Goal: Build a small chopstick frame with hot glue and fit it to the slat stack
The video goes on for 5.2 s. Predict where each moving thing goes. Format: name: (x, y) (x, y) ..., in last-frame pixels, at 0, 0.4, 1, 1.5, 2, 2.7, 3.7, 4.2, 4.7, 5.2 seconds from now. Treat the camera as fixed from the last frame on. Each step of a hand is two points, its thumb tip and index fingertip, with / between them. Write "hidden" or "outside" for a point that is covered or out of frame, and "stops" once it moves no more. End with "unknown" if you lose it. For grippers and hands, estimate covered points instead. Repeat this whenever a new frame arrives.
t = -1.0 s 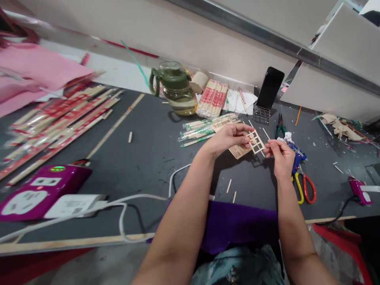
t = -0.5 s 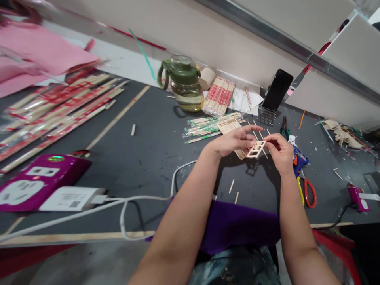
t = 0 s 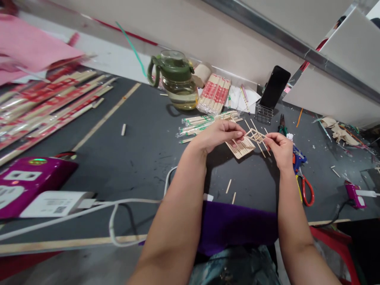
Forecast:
small chopstick lattice frame: (256, 136) (250, 142) (247, 152) (252, 150) (255, 149) (251, 143) (253, 148) (252, 148) (256, 149) (259, 148)
wooden chopstick slat stack: (237, 141) (237, 141) (237, 141) (236, 133) (237, 134) (230, 134) (245, 138) (246, 140) (244, 139) (235, 137)
left hand: (246, 137)/(246, 136) (234, 134)/(237, 134) (236, 151)/(235, 150) (243, 158)/(247, 156) (249, 157)/(254, 156) (253, 153)/(255, 155) (248, 153)/(250, 154) (248, 153)/(249, 154) (251, 156)/(251, 157) (254, 155)/(252, 158)
right hand: (264, 138)/(265, 138) (260, 140)/(260, 140) (257, 146)/(254, 147) (260, 144)/(257, 145) (262, 145)/(260, 143) (255, 149)/(256, 149) (258, 138)/(253, 140) (258, 142)/(251, 139) (259, 145)/(252, 143) (260, 143)/(255, 142)

